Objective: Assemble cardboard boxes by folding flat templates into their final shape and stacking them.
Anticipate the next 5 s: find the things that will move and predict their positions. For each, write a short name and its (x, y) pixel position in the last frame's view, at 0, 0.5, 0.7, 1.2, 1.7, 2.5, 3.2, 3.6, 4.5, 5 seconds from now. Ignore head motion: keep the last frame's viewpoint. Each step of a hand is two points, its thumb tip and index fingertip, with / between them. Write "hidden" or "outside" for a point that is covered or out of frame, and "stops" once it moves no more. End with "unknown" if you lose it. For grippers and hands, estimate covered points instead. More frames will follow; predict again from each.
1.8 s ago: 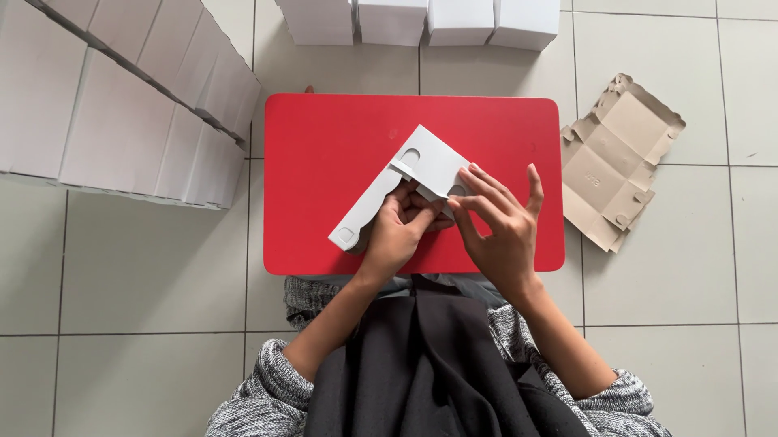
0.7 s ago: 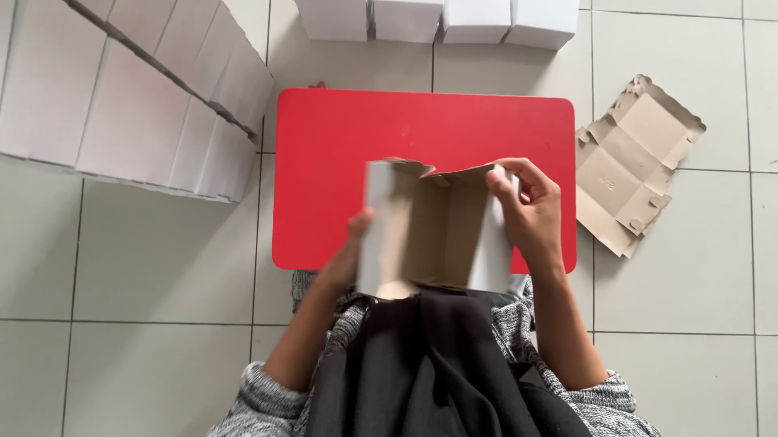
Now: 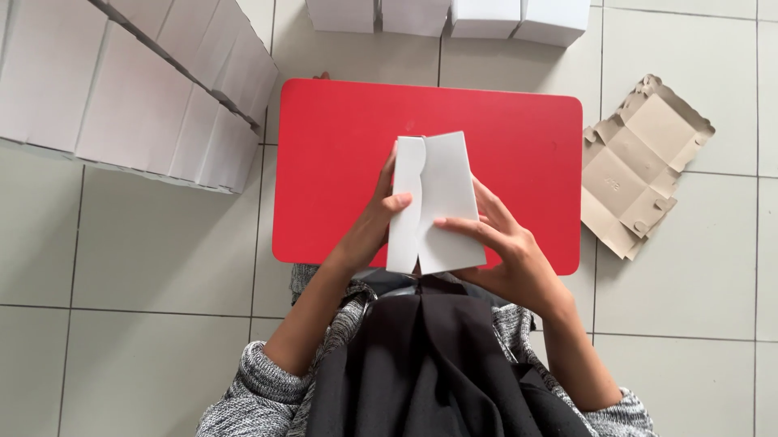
white cardboard box: (434, 204) (435, 198) (433, 190) (420, 182) (445, 13) outside outside stops
brown and white cardboard box template: (641, 166) (641, 166) (641, 166) (641, 166) (641, 166) (641, 166) (641, 166) (641, 166) (635, 157) (722, 151)
left hand: (409, 188)/(394, 141) (454, 228)/(414, 130) (434, 245)/(450, 171) (388, 221)/(370, 184) (397, 59)/(385, 29) (416, 1)/outside (444, 41)/(450, 3) (599, 165)/(620, 137) (599, 193)/(601, 194) (552, 232)/(570, 221)
right hand: (446, 261)/(437, 220) (453, 257)/(486, 178) (474, 200)/(486, 170) (465, 194)/(464, 185) (495, 33)/(487, 30) outside outside (577, 225)/(593, 192) (605, 218)/(601, 214) outside/(774, 197)

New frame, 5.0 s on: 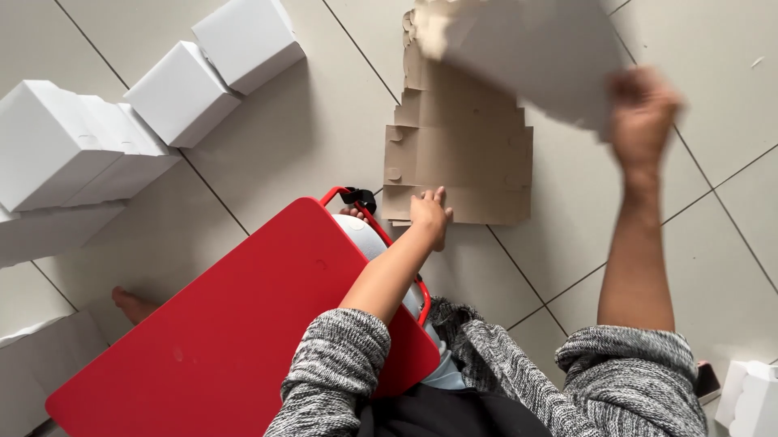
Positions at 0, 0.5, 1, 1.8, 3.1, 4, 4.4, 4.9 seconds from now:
brown and white cardboard box template: (529, 55) (347, 192) (183, 398) (231, 368) (261, 362) (266, 357) (272, 352) outside
left hand: (436, 246)/(451, 210) (416, 138)/(435, 127) (48, 371)/(114, 308) outside/(258, 429) (261, 373)/(198, 369) (219, 368)/(182, 344) (199, 330)/(196, 324) outside
right hand: (623, 94)/(606, 88) (473, 291)/(476, 299) (280, 435)/(284, 436) (346, 421)/(299, 396) (213, 333)/(199, 302) (259, 332)/(241, 306) (270, 320)/(246, 279) outside

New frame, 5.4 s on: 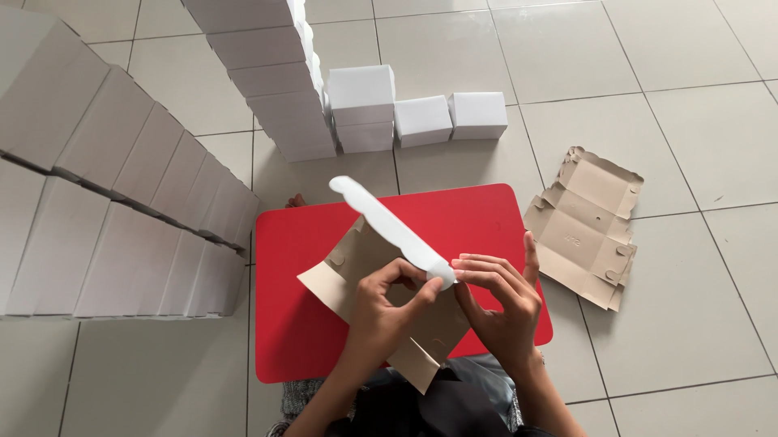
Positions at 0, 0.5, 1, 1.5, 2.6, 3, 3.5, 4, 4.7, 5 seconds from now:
brown and white cardboard box template: (389, 279) (391, 275) (383, 280) (375, 279) (394, 292) (376, 303) (381, 313) (369, 317) (378, 299) (380, 292)
left hand: (437, 282)/(428, 290) (418, 282)/(408, 293) (427, 285)/(426, 277) (428, 288)/(428, 280) (365, 363)/(361, 365) (393, 389)/(394, 320) (409, 359)/(401, 329) (424, 370)/(409, 326) (434, 353)/(422, 318) (435, 349)/(429, 320)
right hand: (454, 272)/(454, 282) (453, 275)/(453, 282) (436, 286)/(446, 294) (436, 281)/(444, 293) (470, 246)/(462, 255) (414, 313)/(412, 310) (412, 336)/(416, 333) (413, 340)/(416, 340) (439, 318)/(435, 318) (425, 321)/(420, 321)

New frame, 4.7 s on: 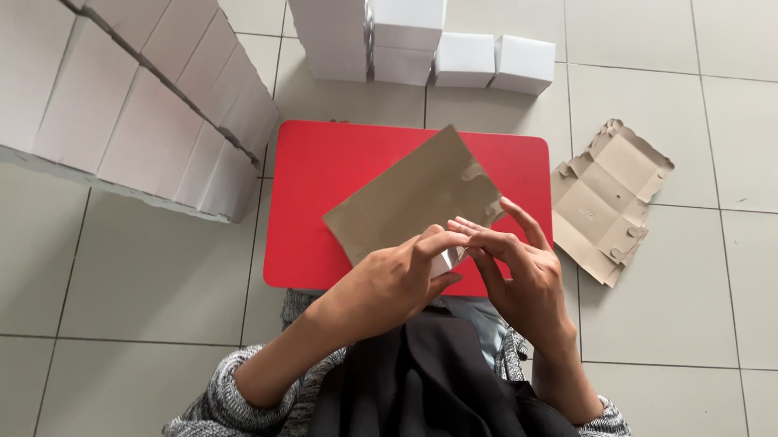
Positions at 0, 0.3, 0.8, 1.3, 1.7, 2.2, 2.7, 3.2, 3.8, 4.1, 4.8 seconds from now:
brown and white cardboard box template: (413, 212) (416, 207) (403, 211) (405, 187) (403, 191) (393, 190) (372, 216) (377, 198) (384, 196) (386, 196) (379, 194)
left hand: (457, 276)/(457, 238) (458, 273)/(463, 241) (451, 283)/(457, 283) (419, 280)/(420, 224) (436, 246)/(446, 222) (419, 224)/(424, 212) (429, 249)/(421, 240) (416, 235)/(407, 241) (417, 240)/(423, 246) (415, 239)/(424, 243) (417, 234)/(423, 233)
right hand: (472, 241)/(470, 240) (456, 243)/(452, 242) (439, 282)/(444, 280) (448, 226)/(442, 211) (508, 168)/(519, 150) (487, 162)/(490, 140) (430, 252)/(439, 227) (457, 231)/(465, 241) (434, 232)/(435, 241) (436, 231)/(436, 241) (438, 227)/(437, 239)

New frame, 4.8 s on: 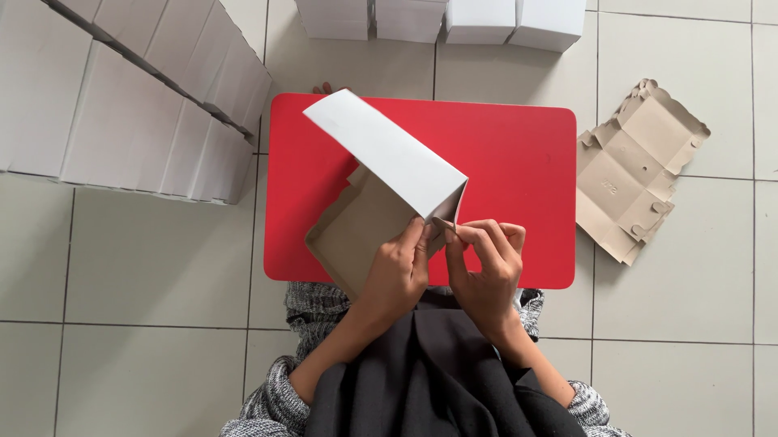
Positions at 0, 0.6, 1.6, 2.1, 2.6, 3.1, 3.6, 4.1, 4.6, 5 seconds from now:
brown and white cardboard box template: (385, 188) (388, 189) (383, 190) (406, 179) (368, 202) (376, 194) (374, 197) (368, 188) (398, 199) (413, 207)
left hand: (428, 232)/(435, 229) (427, 235)/(433, 229) (436, 225)/(428, 214) (432, 246)/(436, 239) (423, 247)/(420, 228) (410, 219)/(417, 210) (397, 227)/(411, 226) (406, 232)/(401, 202) (418, 239)/(418, 249) (464, 318)/(469, 234)
right hand: (452, 227)/(451, 241) (448, 228)/(447, 241) (417, 249)/(460, 211) (440, 239)/(475, 213) (423, 246)/(436, 233) (427, 210)/(435, 217) (412, 224)/(416, 227) (452, 262)/(444, 222) (473, 287)/(483, 197) (482, 247)/(503, 197)

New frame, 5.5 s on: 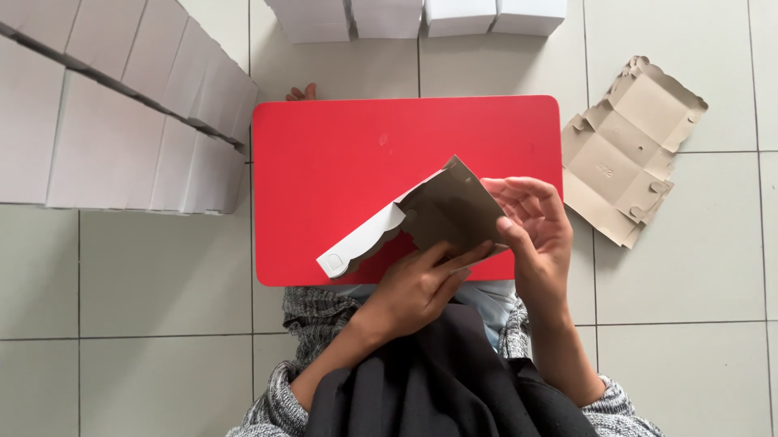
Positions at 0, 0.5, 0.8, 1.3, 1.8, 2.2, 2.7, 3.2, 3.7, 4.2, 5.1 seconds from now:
brown and white cardboard box template: (425, 218) (427, 225) (416, 227) (419, 224) (414, 200) (385, 203) (385, 204) (383, 205) (381, 206) (384, 204) (379, 192)
left hand: (462, 272)/(484, 246) (449, 259)/(451, 273) (443, 244)/(445, 280) (420, 221)/(433, 203) (396, 194)/(399, 190) (393, 191)/(400, 189) (393, 198)/(407, 205) (394, 199)/(407, 210) (394, 203)/(405, 206) (401, 221)/(406, 213) (411, 213)/(417, 216)
right hand: (499, 219)/(508, 181) (503, 211)/(488, 184) (492, 215)/(476, 189) (473, 210)/(475, 188) (472, 175)/(469, 154) (403, 239)/(404, 184) (400, 190)/(401, 190) (402, 193)/(399, 195) (400, 194)/(397, 194) (394, 209)/(378, 202) (427, 206)/(429, 202)

